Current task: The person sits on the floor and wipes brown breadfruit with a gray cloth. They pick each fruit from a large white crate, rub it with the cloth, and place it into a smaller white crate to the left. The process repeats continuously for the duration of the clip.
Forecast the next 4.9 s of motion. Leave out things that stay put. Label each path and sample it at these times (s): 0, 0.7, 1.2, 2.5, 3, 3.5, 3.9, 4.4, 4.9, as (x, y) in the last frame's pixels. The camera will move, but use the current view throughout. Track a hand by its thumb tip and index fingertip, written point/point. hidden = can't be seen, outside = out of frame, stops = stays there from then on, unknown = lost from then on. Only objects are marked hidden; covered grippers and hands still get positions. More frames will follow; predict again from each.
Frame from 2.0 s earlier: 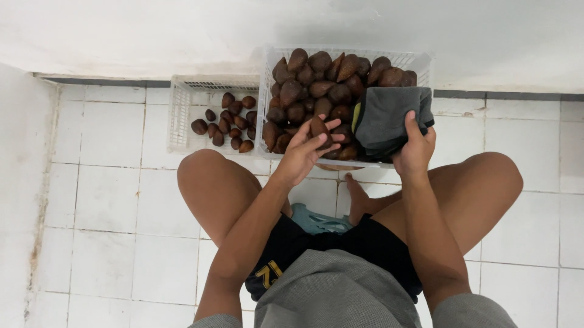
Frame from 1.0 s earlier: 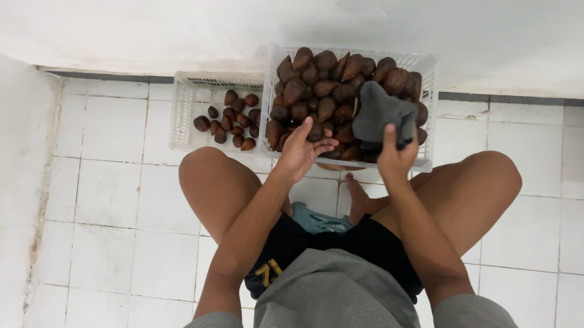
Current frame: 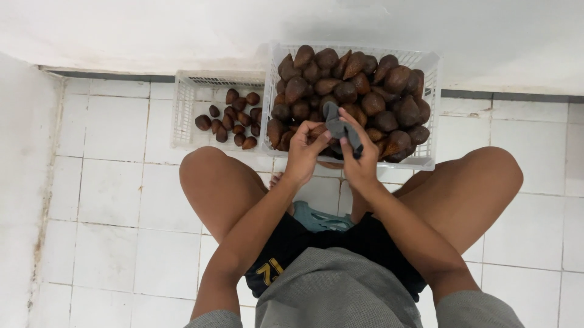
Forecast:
gray cloth: (341, 128) (373, 122) (373, 122) (368, 123) stops
brown teardrop-shaped fruit: (318, 134) (322, 126) (321, 128) (317, 135) (314, 127) (316, 125) (323, 126) (330, 125) (327, 122)
left hand: (328, 132)/(326, 129) (324, 129)/(318, 118) (327, 130)/(319, 118) (314, 125)/(324, 123) (309, 127)/(320, 111) (323, 141)/(314, 107) (333, 139)/(325, 107) (332, 136)/(327, 110) (329, 131)/(326, 107)
right hand: (343, 134)/(341, 117) (392, 108)/(391, 113) (392, 111)/(391, 114) (383, 111)/(381, 113) (384, 113)/(381, 113) (383, 114)/(380, 113) (382, 113)/(378, 113) stops

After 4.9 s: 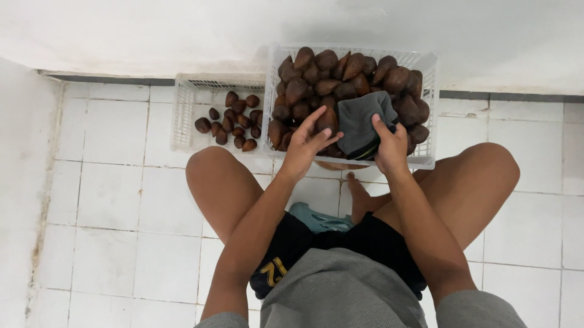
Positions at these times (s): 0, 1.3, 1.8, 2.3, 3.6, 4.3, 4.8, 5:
gray cloth: (365, 123) (356, 108) (387, 100) (358, 109) (370, 108) (368, 110) (354, 114) (336, 124)
left hand: (329, 131)/(325, 106) (331, 121)/(334, 112) (328, 113)/(330, 99) (326, 114)/(328, 97) (324, 112)/(331, 99) (318, 114)/(331, 102) (313, 110)/(320, 106) (319, 118)/(322, 112)
right hand: (377, 114)/(376, 112) (354, 117)/(357, 99) (385, 108)/(413, 91) (359, 119)/(361, 107) (380, 114)/(383, 103) (377, 116)/(379, 105) (353, 132)/(357, 112) (341, 135)/(335, 116)

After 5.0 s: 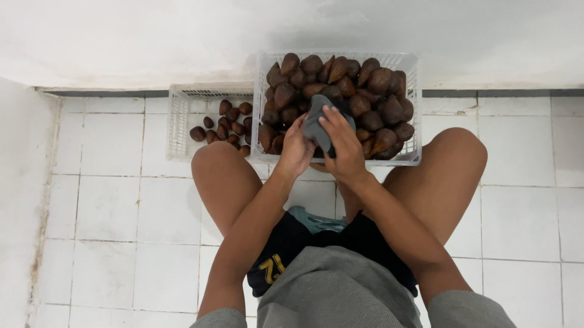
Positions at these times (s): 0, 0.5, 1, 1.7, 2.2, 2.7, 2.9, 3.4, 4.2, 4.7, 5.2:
gray cloth: (320, 123) (344, 114) (348, 110) (350, 111) (346, 108) (343, 114) (351, 110) (347, 111) (332, 116) (358, 109) (331, 117)
brown teardrop-shaped fruit: (313, 118) (320, 119) (323, 116) (322, 119) (328, 120) (313, 120) (313, 125) (307, 120) (309, 123) (314, 115) (314, 116)
left hand: (307, 120)/(311, 114) (320, 120)/(316, 104) (328, 123)/(318, 102) (320, 118)/(320, 104) (330, 125)/(327, 107) (315, 121)/(313, 107) (314, 118)/(312, 108) (308, 115)/(306, 107) (309, 122)/(307, 114) (307, 113)/(309, 100) (318, 121)/(314, 104)
right hand: (326, 134)/(319, 115) (345, 123)/(348, 106) (356, 115)/(357, 105) (357, 113)/(357, 99) (354, 111)/(354, 100) (354, 117)/(350, 108) (362, 109)/(364, 104) (355, 117)/(356, 108) (328, 127)/(332, 111) (367, 110)/(371, 104) (332, 128)/(331, 110)

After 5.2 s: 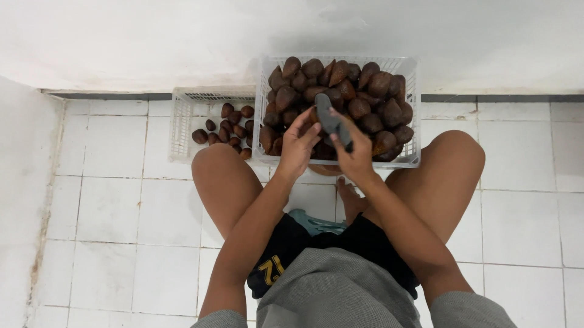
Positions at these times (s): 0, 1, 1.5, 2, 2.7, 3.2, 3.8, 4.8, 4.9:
gray cloth: (332, 119) (343, 117) (335, 121) (329, 123) (354, 122) (296, 188) (242, 187) (241, 145) (241, 147)
brown teardrop-shaped fruit: (315, 119) (323, 124) (317, 126) (314, 130) (297, 123) (263, 157) (257, 151) (266, 151) (265, 151)
left hand: (319, 124)/(315, 107) (315, 122)/(319, 111) (328, 130)/(318, 112) (317, 125)/(318, 112) (298, 124)/(300, 112) (252, 157)/(251, 153) (184, 157)/(177, 152) (196, 136)/(190, 127) (197, 134)/(192, 127)
right hand: (333, 130)/(331, 113) (345, 112)/(348, 113) (335, 127)/(333, 117) (330, 133)/(328, 115) (373, 105)/(370, 108) (276, 158)/(271, 135) (236, 159)/(243, 160) (228, 156)/(234, 163) (230, 160)/(236, 166)

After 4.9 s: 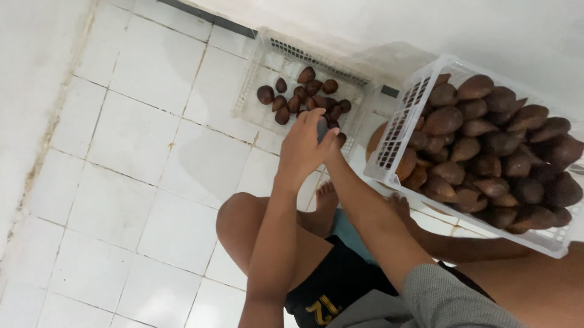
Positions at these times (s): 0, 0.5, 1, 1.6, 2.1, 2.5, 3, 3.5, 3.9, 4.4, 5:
gray cloth: (322, 129) (329, 210) (444, 219) outside outside outside (575, 207) (529, 182) (546, 202) (568, 184) (505, 191)
plump dark brown fruit: (443, 120) (443, 120) (443, 120) (443, 120) (434, 105) (493, 137) (504, 165) (516, 195) (513, 193) (508, 190) (518, 211)
left hand: (337, 128)/(324, 111) (328, 125)/(318, 138) (336, 138)/(342, 140) (446, 158)/(444, 152) (435, 121)/(431, 92) (492, 153)/(500, 127) (518, 191)/(546, 181) (504, 200)/(527, 194) (507, 198)/(520, 190) (505, 202)/(516, 186) (513, 219)/(532, 210)
right hand: (308, 141)/(305, 147) (328, 180)/(319, 173) (452, 214)/(467, 193) outside outside outside (552, 226)/(564, 207) (555, 167)/(537, 172) (539, 208)/(561, 195) outside (526, 167)/(506, 169)

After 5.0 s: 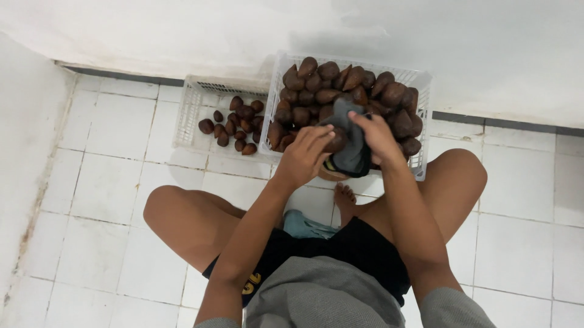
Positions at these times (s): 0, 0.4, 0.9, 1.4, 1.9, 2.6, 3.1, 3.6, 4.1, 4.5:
gray cloth: (349, 137) (335, 127) (361, 117) (353, 130) (354, 129) (366, 121) (344, 127) (332, 128) (356, 121) (342, 130)
plump dark brown fruit: (333, 140) (323, 137) (329, 137) (336, 143) (336, 142) (331, 134) (325, 138) (316, 142) (321, 134) (326, 139)
left hand: (332, 148)/(335, 135) (333, 142)/(323, 126) (330, 146)/(329, 131) (335, 151)/(338, 137) (336, 151)/(337, 137) (324, 142)/(323, 120) (330, 142)/(325, 120) (330, 141)/(326, 125) (326, 141)/(317, 124) (331, 144)/(326, 127)
right hand: (348, 111)/(347, 120) (342, 130)/(334, 115) (375, 109)/(367, 107) (346, 127)/(350, 119) (350, 128)/(353, 120) (383, 107)/(378, 104) (348, 130)/(342, 115) (337, 138)/(333, 120) (365, 123)/(364, 114) (343, 118)/(341, 124)

